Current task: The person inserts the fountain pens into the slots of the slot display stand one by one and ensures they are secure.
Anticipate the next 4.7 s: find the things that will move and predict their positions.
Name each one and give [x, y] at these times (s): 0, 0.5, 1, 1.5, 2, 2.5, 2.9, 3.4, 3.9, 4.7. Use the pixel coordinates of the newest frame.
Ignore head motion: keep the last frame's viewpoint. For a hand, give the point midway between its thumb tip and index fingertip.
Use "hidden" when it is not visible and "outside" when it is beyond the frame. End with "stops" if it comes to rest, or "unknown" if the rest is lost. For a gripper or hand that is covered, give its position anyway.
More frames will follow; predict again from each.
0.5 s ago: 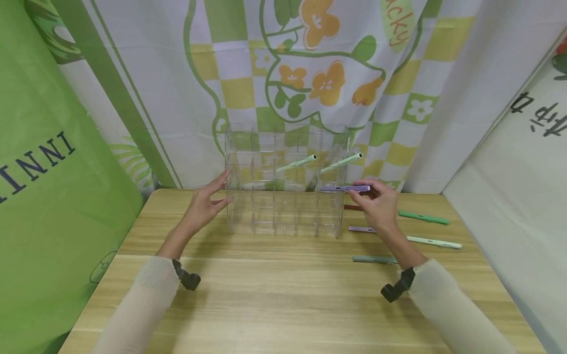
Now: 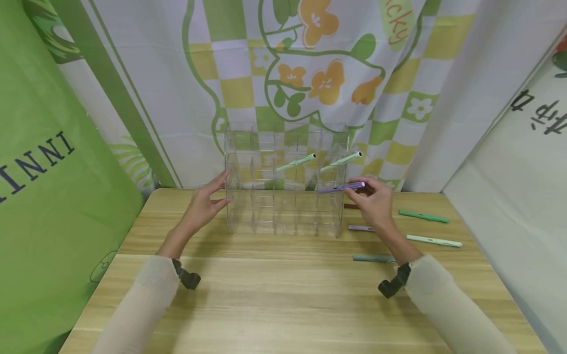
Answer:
right hand: [351, 186] [347, 187] [347, 186] [352, 189] [360, 198] [368, 210] [375, 220] [382, 233] [391, 248] [394, 261]

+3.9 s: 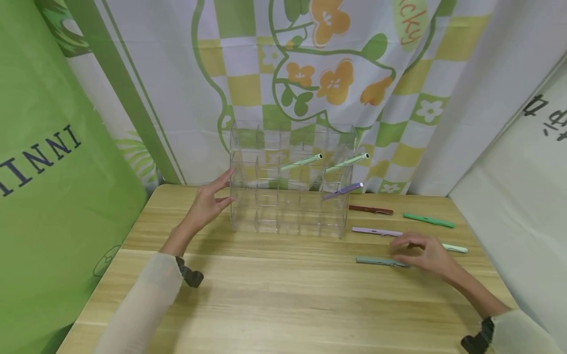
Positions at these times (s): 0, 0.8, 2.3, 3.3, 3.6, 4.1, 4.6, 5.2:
grey-green fountain pen: [384, 262] [384, 261] [383, 260] [385, 254] [383, 253] [381, 248] [374, 240] [367, 229]
right hand: [395, 251] [398, 264] [393, 261] [397, 255] [396, 252] [392, 247] [388, 241] [382, 230]

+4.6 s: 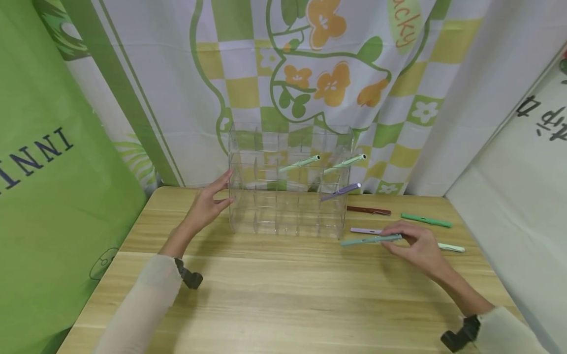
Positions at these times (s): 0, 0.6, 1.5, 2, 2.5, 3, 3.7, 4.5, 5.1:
grey-green fountain pen: [371, 240] [364, 228] [344, 210] [333, 202] [324, 194] [314, 190] [302, 188] [298, 190] [297, 190]
right hand: [385, 241] [379, 230] [360, 213] [348, 205] [336, 197] [326, 194] [313, 189] [308, 186] [306, 186]

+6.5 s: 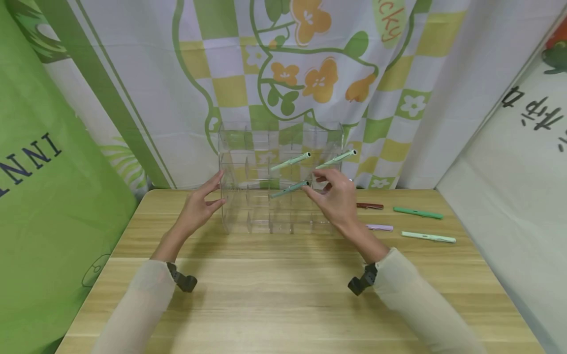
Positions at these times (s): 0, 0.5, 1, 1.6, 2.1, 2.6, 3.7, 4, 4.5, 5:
right hand: [311, 180] [332, 183] [354, 192] [366, 205] [375, 216] [379, 224] stops

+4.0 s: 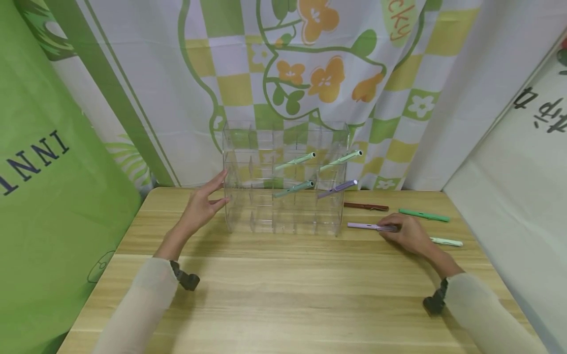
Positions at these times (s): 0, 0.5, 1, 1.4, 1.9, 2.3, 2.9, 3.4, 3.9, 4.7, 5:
pale lilac fountain pen: [372, 227] [371, 227] [373, 226] [377, 225] [379, 225] [382, 226] [379, 229] [373, 233] [364, 232] [338, 220] [327, 216]
right hand: [381, 228] [380, 227] [383, 226] [386, 224] [388, 224] [392, 224] [391, 227] [381, 228] [370, 228] [346, 218] [336, 216]

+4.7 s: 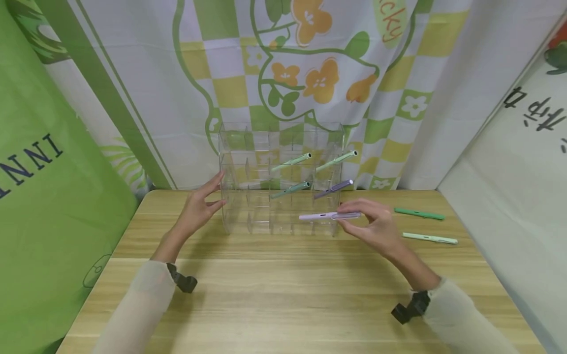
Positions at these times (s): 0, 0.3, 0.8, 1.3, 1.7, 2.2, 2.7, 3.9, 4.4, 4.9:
pale lilac fountain pen: [330, 215] [319, 212] [302, 205] [292, 201] [284, 198] [272, 194] [264, 191] [251, 187] [248, 188] [245, 189]
right hand: [342, 218] [332, 215] [314, 206] [302, 202] [294, 199] [281, 195] [273, 191] [259, 185] [255, 185] [253, 185]

